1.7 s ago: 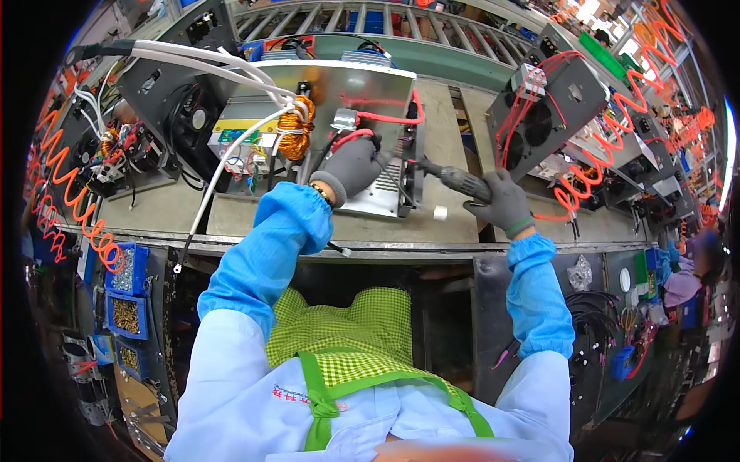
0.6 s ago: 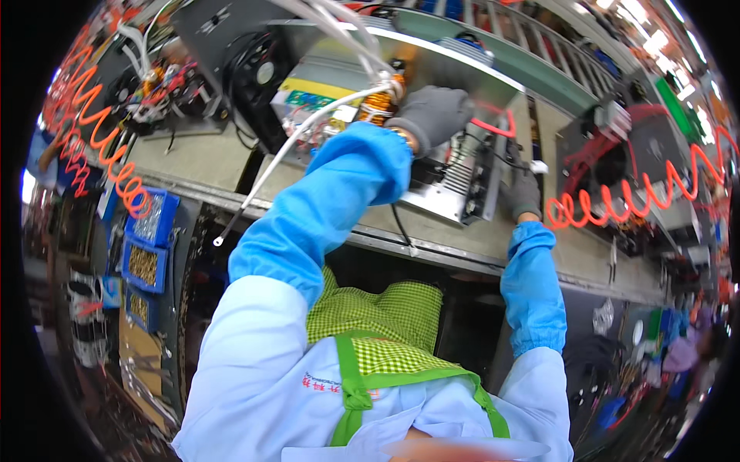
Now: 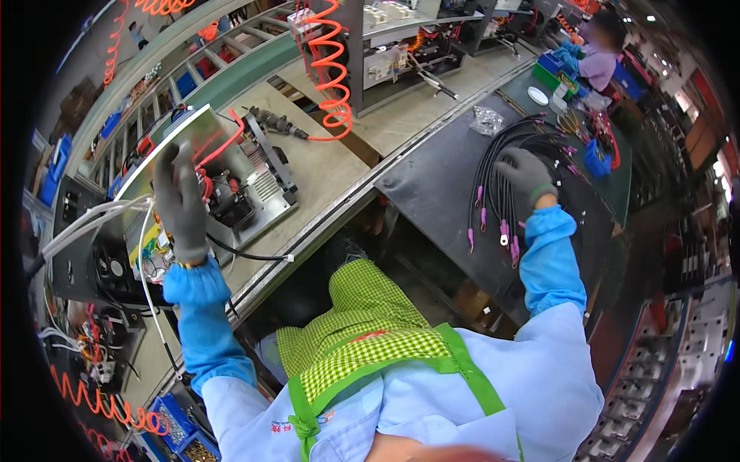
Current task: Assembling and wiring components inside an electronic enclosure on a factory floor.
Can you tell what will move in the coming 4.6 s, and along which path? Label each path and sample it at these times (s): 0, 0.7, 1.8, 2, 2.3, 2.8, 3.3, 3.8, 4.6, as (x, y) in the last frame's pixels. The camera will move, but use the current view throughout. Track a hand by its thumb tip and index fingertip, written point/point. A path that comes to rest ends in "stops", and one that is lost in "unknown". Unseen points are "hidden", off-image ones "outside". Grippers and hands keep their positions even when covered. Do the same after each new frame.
small black sensor with thin lead and white plug: hidden hidden (334, 218) (311, 268) (310, 244) (282, 262) (279, 227) (261, 223) (257, 239)
thick black cable with pink-sleeved lugs: hidden hidden hidden hidden hidden (509, 174) (477, 130) (359, 191) (363, 242)
left hand: (188, 164)/(176, 148) (433, 251)/(435, 240) (360, 237)/(366, 214) (318, 291)/(327, 252) (311, 264)/(324, 229) (295, 283)/(288, 244) (290, 242)/(279, 214) (279, 234)/(251, 210) (265, 258)/(253, 218)
right hand: (498, 167)/(503, 155) (540, 175)/(543, 157) (574, 193)/(581, 190) (563, 165)/(571, 159) (506, 196)/(517, 193) (519, 183)/(525, 180) (472, 113)/(458, 108) (339, 171)/(329, 182) (328, 245)/(317, 235)

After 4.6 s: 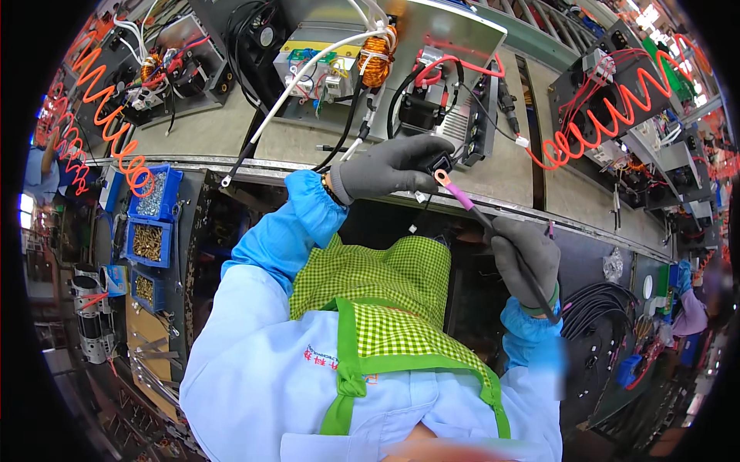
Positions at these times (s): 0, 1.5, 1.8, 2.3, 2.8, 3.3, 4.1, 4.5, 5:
thick black cable with pink-sleeved lugs: (526, 271) (600, 205) (589, 184) (566, 167) (566, 186) (543, 176) (565, 196) (563, 193) (578, 206)
left hand: (432, 187)/(452, 146) (127, 249)/(125, 247) (137, 242)/(134, 239) (146, 237)/(137, 229) (146, 232)/(137, 227) (142, 235)/(134, 227) (142, 238)/(138, 233) (129, 234)/(128, 236) (117, 249)/(121, 247)
right hand: (497, 241)/(501, 226) (590, 153)/(581, 125) (581, 128)/(569, 112) (547, 107)/(542, 84) (551, 116)/(541, 88) (515, 104)/(508, 76) (550, 127)/(545, 98) (545, 131)/(541, 99) (575, 152)/(557, 120)

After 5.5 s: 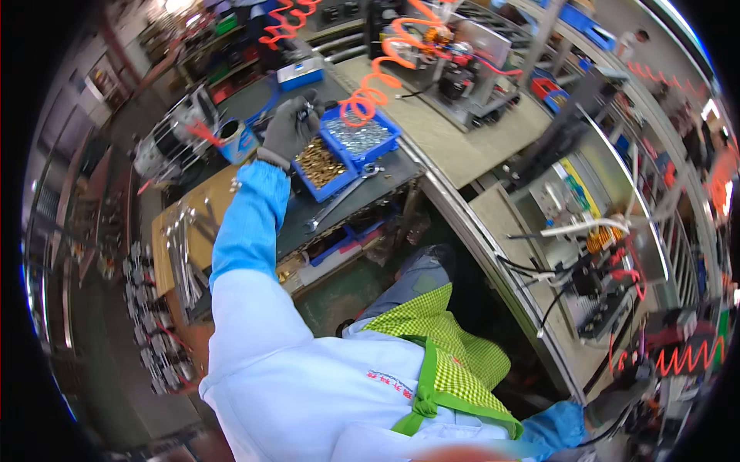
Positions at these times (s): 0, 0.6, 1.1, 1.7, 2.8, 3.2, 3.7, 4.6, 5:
thick black cable with pink-sleeved lugs: (626, 413) (646, 418) (636, 374) (617, 365) (625, 335) (623, 327) stops
left hand: (308, 99)/(318, 94) (562, 345)/(568, 342) (568, 332)/(577, 331) (592, 306)/(591, 296) (596, 301)/(598, 297) (596, 304)/(599, 299) (596, 297)/(593, 291) (591, 302)/(593, 299) (595, 297)/(591, 293)
right hand: (649, 384)/(651, 362) (661, 399)/(668, 384) (639, 341)/(644, 334) (610, 327)/(614, 320) (615, 295)/(616, 290) (617, 285)/(618, 287) stops

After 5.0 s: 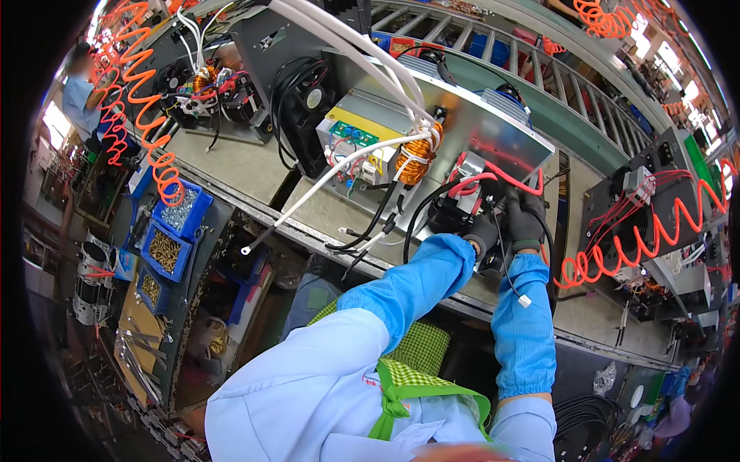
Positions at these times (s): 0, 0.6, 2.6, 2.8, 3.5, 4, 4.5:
thick black cable with pink-sleeved lugs: (547, 233) (550, 235) (549, 238) (549, 234) (554, 223) stops
left hand: (503, 217)/(499, 214) (503, 217)/(502, 213) (502, 219)/(501, 210) (503, 221)/(505, 211) (510, 236)/(510, 223) (197, 273)/(196, 268) (192, 275)/(187, 271)
right hand: (512, 194)/(520, 192) (513, 195)/(520, 192) (511, 194)/(516, 196) (513, 194)/(518, 197) (518, 193)/(523, 191) stops

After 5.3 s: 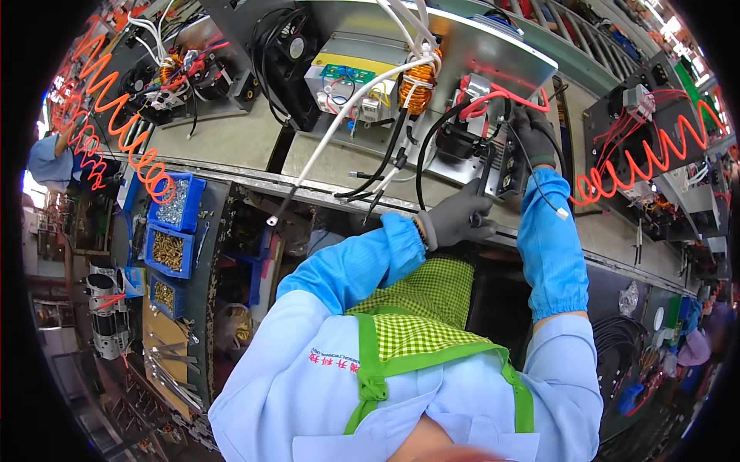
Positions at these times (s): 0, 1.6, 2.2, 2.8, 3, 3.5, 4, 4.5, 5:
thick black cable with pink-sleeved lugs: (558, 150) (549, 156) (548, 153) (549, 156) (551, 158) (550, 161) (556, 160) (557, 167) (556, 167)
silver ratchet wrench: (483, 182) (504, 179) (501, 178) (499, 178) (500, 177) (505, 176) (509, 175) (508, 180) (481, 218)
left hand: (485, 214)/(489, 193) (510, 227)/(505, 210) (528, 205)/(508, 168) (502, 236)/(496, 191) (524, 203)/(510, 174) (524, 209)/(521, 203) (517, 218)/(513, 199) (509, 224)/(504, 173) (471, 246)/(471, 221)
right hand: (517, 110)/(520, 116) (517, 112)/(521, 110) (518, 112)/(520, 111) (517, 114)/(521, 111) (518, 113)/(522, 113) (517, 113)/(520, 110) (520, 112)/(523, 110) (519, 120)/(524, 117) (558, 218)/(576, 204)

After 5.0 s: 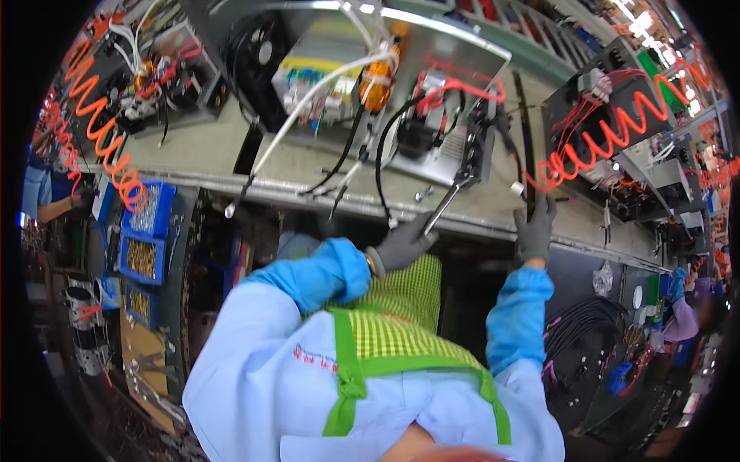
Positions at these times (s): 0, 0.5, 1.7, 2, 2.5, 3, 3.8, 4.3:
thick black cable with pink-sleeved lugs: (516, 156) (579, 116) (469, 154) (442, 149) (447, 138) (434, 155) stops
bundle of thick white cables with black-sleeved lug: (364, 17) (364, 17) (364, 17) (364, 17) (473, 15) (505, 85) (485, 74) (471, 78)
left hand: (435, 236)/(434, 212) (442, 213)/(443, 204) (455, 158)/(456, 151) (406, 159)/(406, 160) (438, 149)/(438, 143) (456, 67)/(452, 52) (432, 197)/(431, 193) (420, 187)/(424, 180)
right hand: (522, 204)/(540, 190) (582, 148)/(572, 148) (445, 173)/(444, 172) (462, 55)/(452, 28) outside (547, 138)/(546, 128) (494, 135)/(494, 135) (479, 144)/(481, 140)

